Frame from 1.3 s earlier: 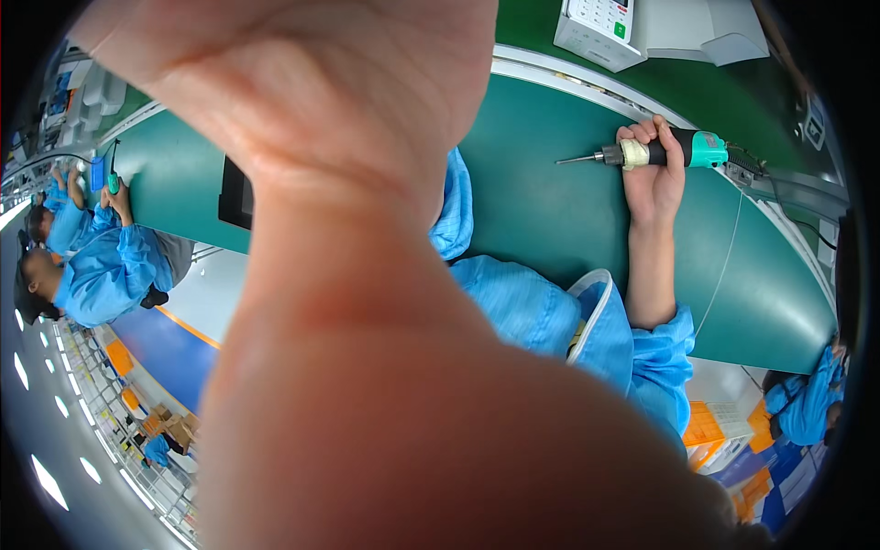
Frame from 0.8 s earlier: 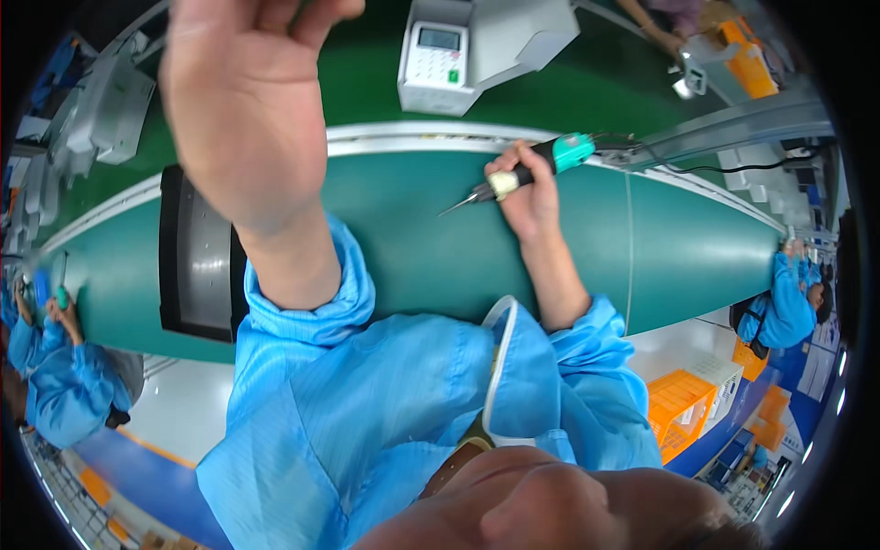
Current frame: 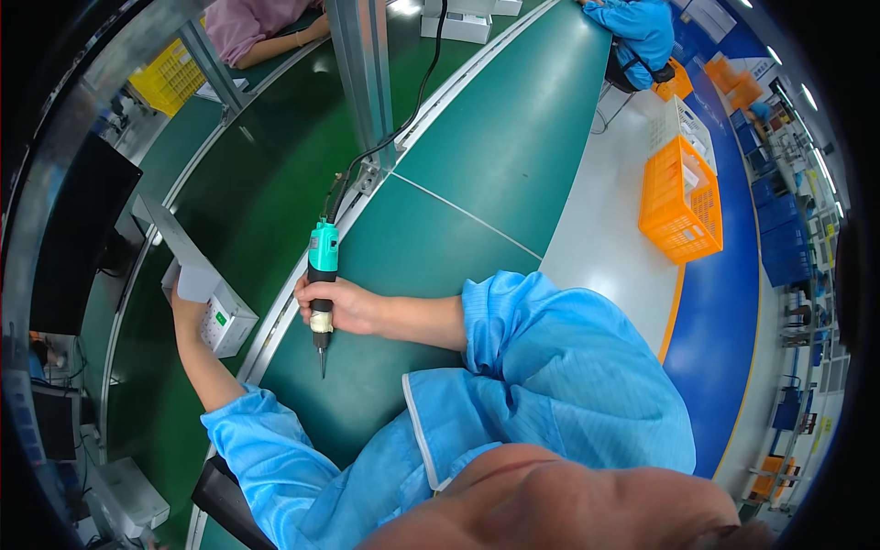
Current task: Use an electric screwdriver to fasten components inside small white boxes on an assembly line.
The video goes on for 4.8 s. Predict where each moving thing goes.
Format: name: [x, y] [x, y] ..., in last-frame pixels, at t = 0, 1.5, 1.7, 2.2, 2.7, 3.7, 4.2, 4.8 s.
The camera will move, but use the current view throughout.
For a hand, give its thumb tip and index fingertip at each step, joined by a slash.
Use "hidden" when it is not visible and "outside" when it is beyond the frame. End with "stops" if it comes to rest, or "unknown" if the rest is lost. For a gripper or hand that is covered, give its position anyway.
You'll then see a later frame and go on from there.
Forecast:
teal and black electric screwdriver: [322, 275] [217, 224] [175, 245] [160, 222] [150, 245] [138, 252] [233, 263] [280, 238]
green and white keypad terminal: [213, 320] [205, 288] [199, 283] [196, 288] [189, 298] [184, 333] [176, 362] [176, 362]
small white cardboard box: [220, 316] [212, 298] [210, 294] [206, 300] [199, 310] [190, 351] [184, 386] [184, 386]
left hand: [203, 265]/[194, 257] [262, 296]/[235, 259] [264, 293]/[253, 258] [264, 289]/[254, 264] [257, 297]/[248, 274] [226, 322]/[214, 318] [245, 350]/[229, 353] [259, 357]/[255, 366]
right hand: [301, 294]/[301, 292] [189, 266]/[180, 230] [152, 284]/[144, 258] [144, 249]/[149, 243] [140, 274]/[146, 267] [126, 279]/[139, 280] [212, 280]/[214, 273] [261, 236]/[265, 237]

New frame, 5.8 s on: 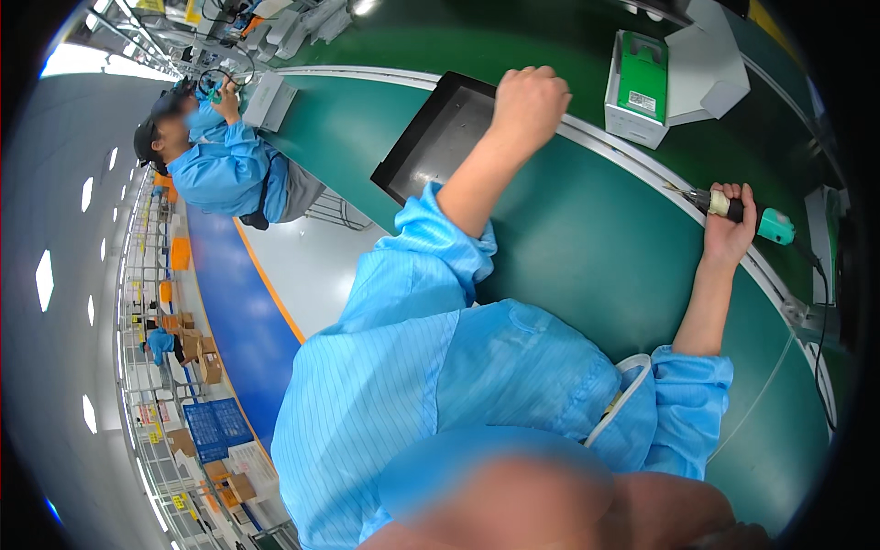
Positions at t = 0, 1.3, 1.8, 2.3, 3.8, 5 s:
green and white keypad terminal: [642, 77] [622, 67] [609, 63] [600, 62] [568, 59] [552, 25]
left hand: [562, 94]/[559, 95] [629, 94]/[626, 69] [608, 74]/[602, 50] [603, 72]/[590, 41] [567, 24]/[583, 10] [536, 110]/[537, 114]

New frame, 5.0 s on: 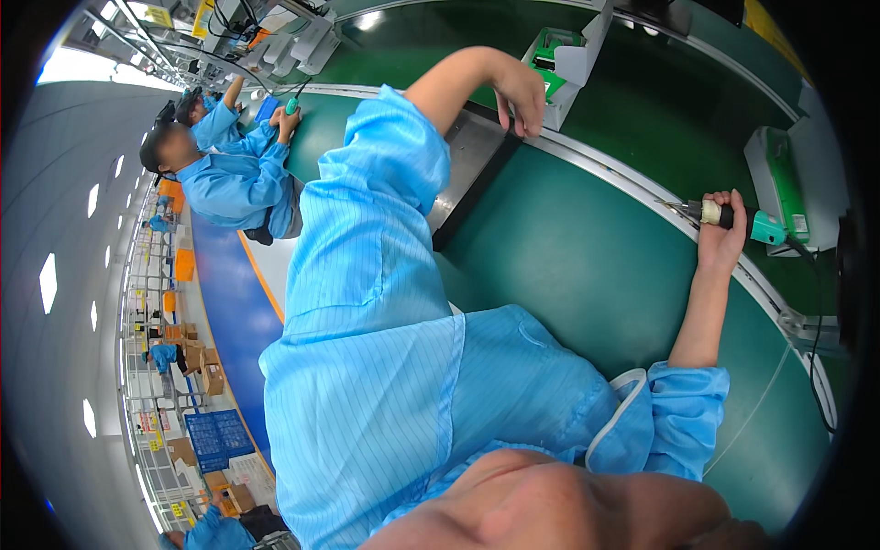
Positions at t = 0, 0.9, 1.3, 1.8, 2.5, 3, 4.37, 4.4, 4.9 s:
teal and black electric screwdriver: [740, 220] [739, 235] [760, 292] [767, 312] [816, 282] [780, 100] [757, 77] [759, 77] [772, 160]
green and white keypad terminal: [787, 186] [787, 186] [787, 186] [782, 178] [750, 146] [724, 130] [717, 131] [716, 129] [701, 122]
small white cardboard box: [778, 192] [778, 192] [778, 192] [779, 186] [749, 151] [722, 139] [714, 140] [713, 138] [699, 138]
left hand: [532, 132]/[533, 135] [673, 188]/[673, 186] [703, 209]/[706, 203] [753, 218]/[751, 200] [738, 209]/[766, 191] [734, 209]/[749, 201] [732, 206]/[742, 196] [731, 206]/[742, 195] [689, 179]/[688, 152]
right hand: [733, 193]/[732, 198] [730, 214]/[733, 206] [753, 273]/[757, 263] [755, 292]/[762, 282] [790, 242]/[809, 220] [755, 71]/[759, 81] [729, 63]/[737, 67] [732, 63]/[740, 66] [748, 130]/[759, 137]

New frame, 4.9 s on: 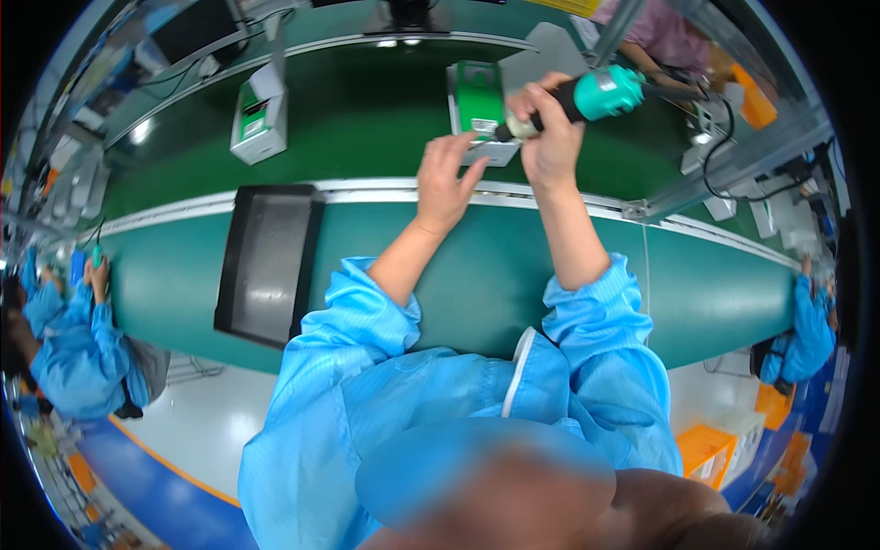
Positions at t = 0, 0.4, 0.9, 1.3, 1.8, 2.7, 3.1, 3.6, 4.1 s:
teal and black electric screwdriver: [567, 103] [595, 168] [591, 196] [586, 200] [582, 201] [585, 200] [580, 199] [584, 200] [591, 202]
green and white keypad terminal: [478, 102] [478, 102] [478, 102] [480, 103] [463, 103] [474, 104] [505, 117] stops
left hand: [483, 161]/[473, 138] [433, 207]/[432, 197] [292, 217]/[286, 206] [445, 114]/[448, 102] [435, 108]/[438, 86] [419, 72]/[430, 59] [411, 62]/[425, 46] [638, 167]/[622, 165] [591, 346]/[595, 323]
right hand: [532, 89]/[545, 89] [575, 153]/[580, 149] [579, 184]/[580, 175] [572, 191]/[572, 182] [570, 190]/[570, 181] [571, 190]/[571, 183] stops

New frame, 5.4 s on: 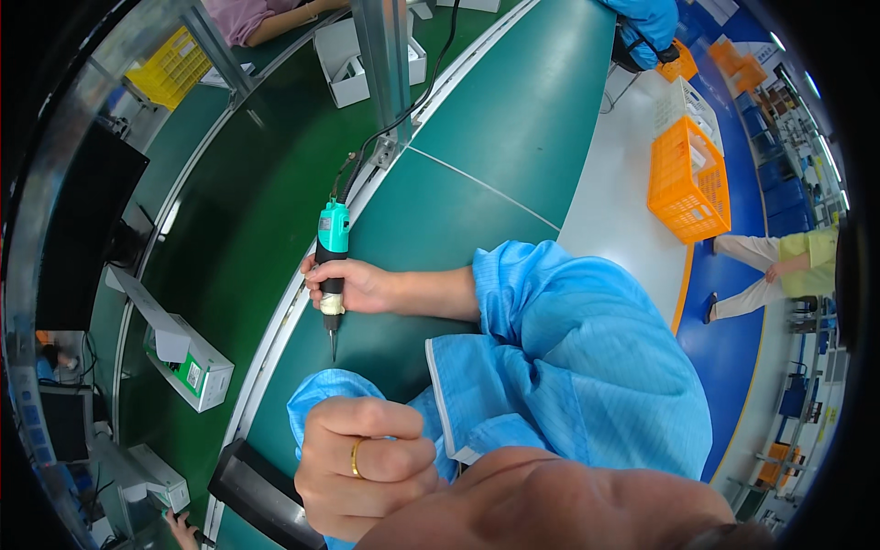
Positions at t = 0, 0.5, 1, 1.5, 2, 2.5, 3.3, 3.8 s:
left hand: [439, 499]/[417, 475] [439, 484]/[414, 461] [439, 445]/[459, 404] [488, 419]/[499, 395] [489, 419]/[503, 400] [493, 418]/[496, 398] [499, 434]/[532, 390] [504, 434]/[530, 391]

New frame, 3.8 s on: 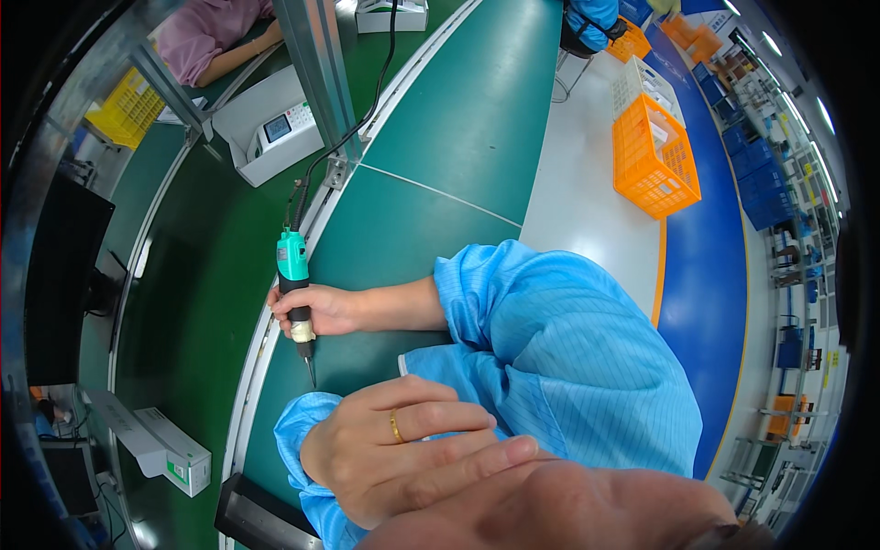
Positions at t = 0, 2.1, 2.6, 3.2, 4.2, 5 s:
left hand: [492, 476]/[511, 437] [476, 487]/[503, 447] [470, 475]/[517, 431] [473, 475]/[517, 433] [470, 481]/[509, 437] [467, 485]/[508, 438]

